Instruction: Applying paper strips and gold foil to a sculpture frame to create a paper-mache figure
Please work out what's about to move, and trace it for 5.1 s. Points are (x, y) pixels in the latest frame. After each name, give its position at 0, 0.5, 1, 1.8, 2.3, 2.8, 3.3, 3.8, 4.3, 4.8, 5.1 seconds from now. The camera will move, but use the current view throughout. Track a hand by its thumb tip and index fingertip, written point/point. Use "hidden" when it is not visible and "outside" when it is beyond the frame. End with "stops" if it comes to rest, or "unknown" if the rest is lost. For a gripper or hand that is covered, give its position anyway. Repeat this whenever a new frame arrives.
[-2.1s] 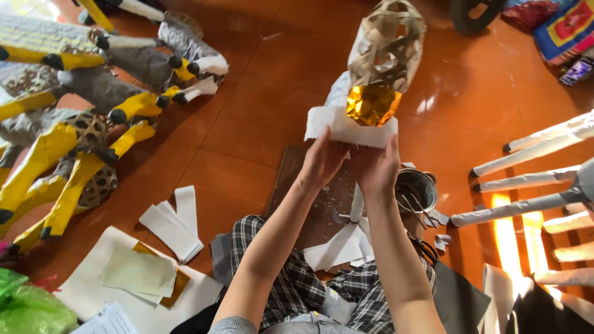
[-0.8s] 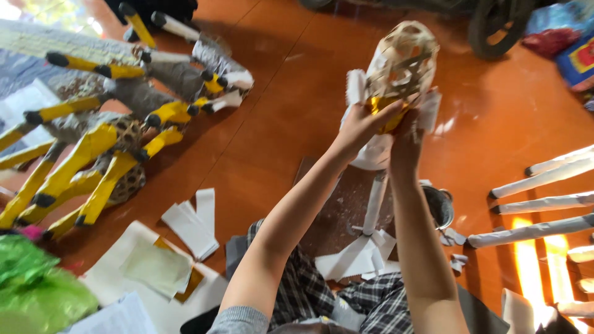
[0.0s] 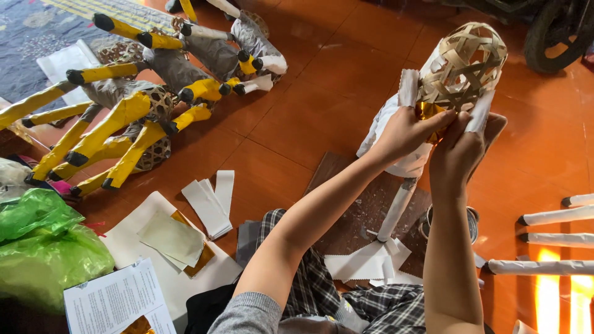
white serrated paper strip: (445, 104) (441, 101) (436, 102) (430, 103) (427, 96) (412, 85) (431, 85) (425, 83) (420, 80) (421, 77) (424, 74)
left hand: (450, 113)/(442, 130) (449, 111)/(437, 128) (451, 112)/(436, 123) (448, 111)/(445, 95) (447, 111)/(438, 84) (444, 115)/(424, 69) (429, 84)/(438, 86) (425, 93)/(431, 98) (419, 100)/(414, 106) (402, 88)/(413, 93) (416, 80)/(416, 79)
right hand: (466, 117)/(470, 105) (464, 110)/(474, 93) (467, 106)/(483, 85) (469, 109)/(464, 93) (458, 102)/(461, 89) (447, 77)/(477, 44) (452, 55)/(472, 41) (451, 57)/(473, 42) (445, 63)/(471, 44) (442, 65)/(473, 39) (441, 68)/(473, 41)

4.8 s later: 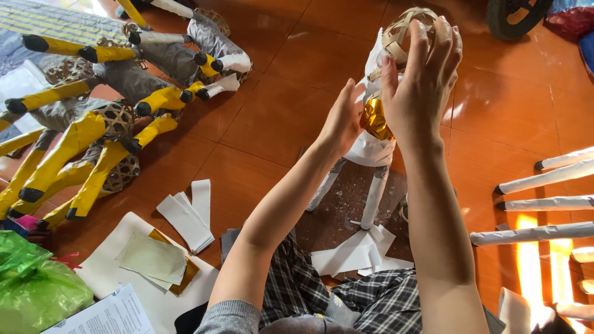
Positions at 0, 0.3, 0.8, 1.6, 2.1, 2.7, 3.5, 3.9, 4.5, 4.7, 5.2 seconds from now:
white serrated paper strip: (373, 67) (374, 64) (377, 51) (375, 53) (377, 53) (379, 57) stops
left hand: (354, 80)/(369, 83) (364, 73)/(368, 69) (368, 69)/(360, 61) (377, 76)/(364, 56) (381, 77)/(375, 54) (352, 109)/(347, 95) (393, 95)/(372, 75) (379, 103)/(362, 73) (264, 215)/(267, 212) stops
right hand: (388, 54)/(415, 24) (388, 57)/(415, 25) (391, 56)/(416, 27) (376, 40)/(413, 33) (382, 40)/(414, 32) (408, 126)/(402, 133) (416, 121)/(405, 132) (426, 120)/(408, 137) (346, 185)/(345, 183) (333, 172)/(339, 169) (324, 148)/(330, 157)

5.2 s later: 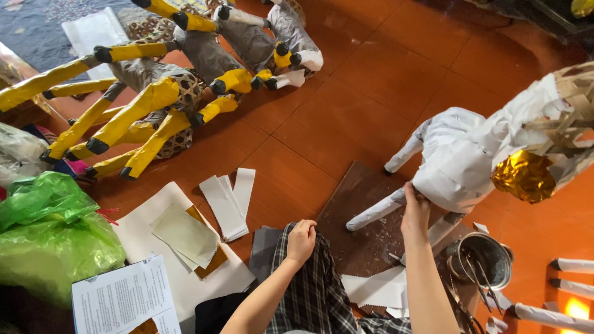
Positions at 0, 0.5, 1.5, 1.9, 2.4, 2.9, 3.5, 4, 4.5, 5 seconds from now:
paper-covered bamboo horse figure: (473, 158) (483, 151) (481, 184) (439, 206) (432, 196) (432, 200) (434, 204) stops
left hand: (312, 228)/(316, 227) (313, 228)/(316, 227) (325, 228)/(310, 204) (346, 256)/(343, 256) (369, 276)/(361, 263) (371, 277)/(367, 259) (368, 278)/(368, 254) (367, 325)/(371, 325) (368, 329)/(364, 328) (368, 329)/(362, 327)
right hand: (406, 181)/(406, 191) (409, 175)/(429, 176) (467, 249)/(461, 243) (479, 246)/(460, 247) (449, 227)/(463, 217) (453, 225)/(461, 214) (453, 278)/(450, 285) (486, 322)/(465, 325) (475, 301)/(503, 300) (467, 300)/(478, 284)

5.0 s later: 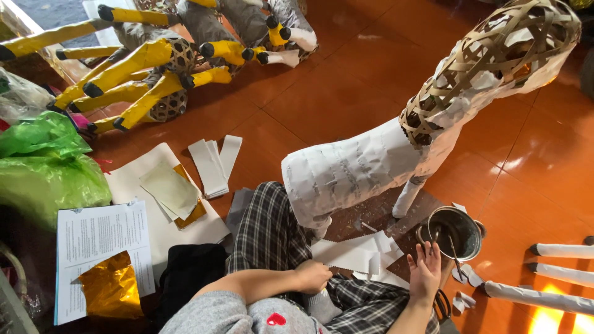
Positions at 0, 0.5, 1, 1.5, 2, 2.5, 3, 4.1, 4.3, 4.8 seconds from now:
thin glue brush: (436, 243) (437, 250) (427, 237) (427, 236) (456, 255) (462, 273) (432, 285) (339, 282) (330, 287) (331, 291)
white serrated paper strip: (348, 250) (348, 250) (351, 252) (352, 254) (350, 254) (349, 255) (340, 245) (339, 255) (341, 248) (336, 248)
stack of white paper strips: hidden hidden (352, 249) (354, 246) (347, 247) (350, 252) (347, 243) (342, 242) stops
left hand: (325, 281)/(322, 280) (326, 281)/(321, 280) (329, 262)/(327, 249) (326, 260)/(330, 251) (324, 263)/(330, 250) (333, 263)/(333, 256) (331, 246)/(328, 257) (331, 258)/(328, 260) (335, 253)/(326, 252) (330, 254)/(325, 254)
right hand: (421, 257)/(434, 244) (424, 259)/(430, 257) (419, 260)/(426, 252) (418, 255)/(420, 251) (440, 274)/(434, 264) (438, 293)/(437, 281) (425, 293)/(422, 285) (343, 313)/(343, 300) (331, 319)/(333, 303) (329, 321)/(330, 305)

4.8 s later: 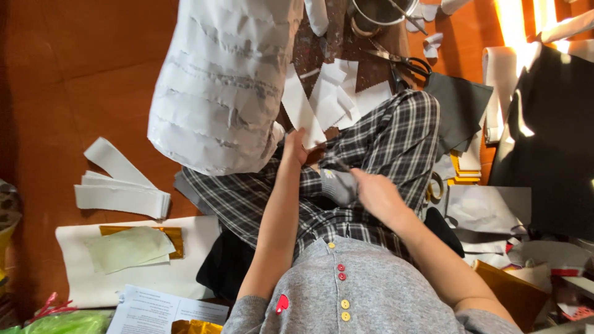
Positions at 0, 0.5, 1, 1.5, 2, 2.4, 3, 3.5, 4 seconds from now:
thin glue brush: (339, 167) (301, 105) (313, 110) (319, 103) (375, 25) (397, 21) stops
white serrated paper strip: (301, 109) (299, 110) (302, 108) (307, 111) (305, 117) (299, 112) (298, 108) (308, 115) (330, 111)
stack of white paper strips: (301, 111) (300, 112) (302, 110) (307, 114) (305, 119) (299, 112) (307, 124) stops
left hand: (303, 126)/(299, 127) (309, 129)/(306, 132) (312, 129)/(310, 135) (314, 128)/(311, 131) (313, 132)/(311, 136) (311, 125)/(308, 129) (313, 133)/(309, 136) (312, 123)/(311, 121) (293, 129)/(292, 122)
right hand: (360, 189)/(349, 175) (312, 134)/(308, 111) (329, 132)/(317, 116) (330, 119)/(325, 102) (376, 64)/(375, 46) (323, 144)/(324, 142) (322, 134)/(320, 121) (331, 122)/(330, 111) (354, 109)/(354, 99)

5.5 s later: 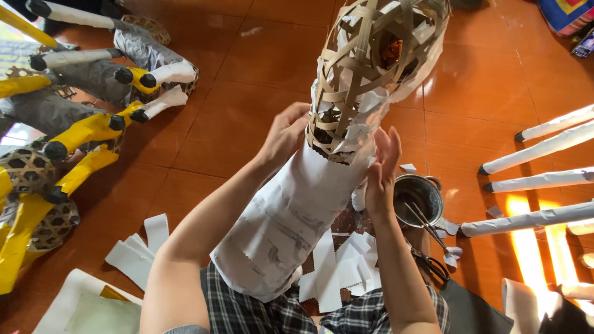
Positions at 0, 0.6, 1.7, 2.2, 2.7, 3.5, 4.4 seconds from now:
white serrated paper strip: (369, 148) (359, 158) hidden hidden hidden hidden hidden
long curled white paper strip: (353, 262) (353, 262) (348, 267) (350, 265) (341, 275) (322, 289) outside
left hand: (308, 120)/(321, 112) (308, 113)/(326, 127) (319, 299)/(322, 290) (315, 291)/(319, 288) (317, 277)/(323, 271) (321, 287)/(324, 276) (328, 290)/(326, 300)
right hand: (375, 163)/(392, 130) (359, 178)/(373, 147) (355, 271)/(369, 261) (364, 268)/(366, 266) (353, 288)/(363, 277) (329, 311)/(324, 298) (341, 296)/(343, 292)

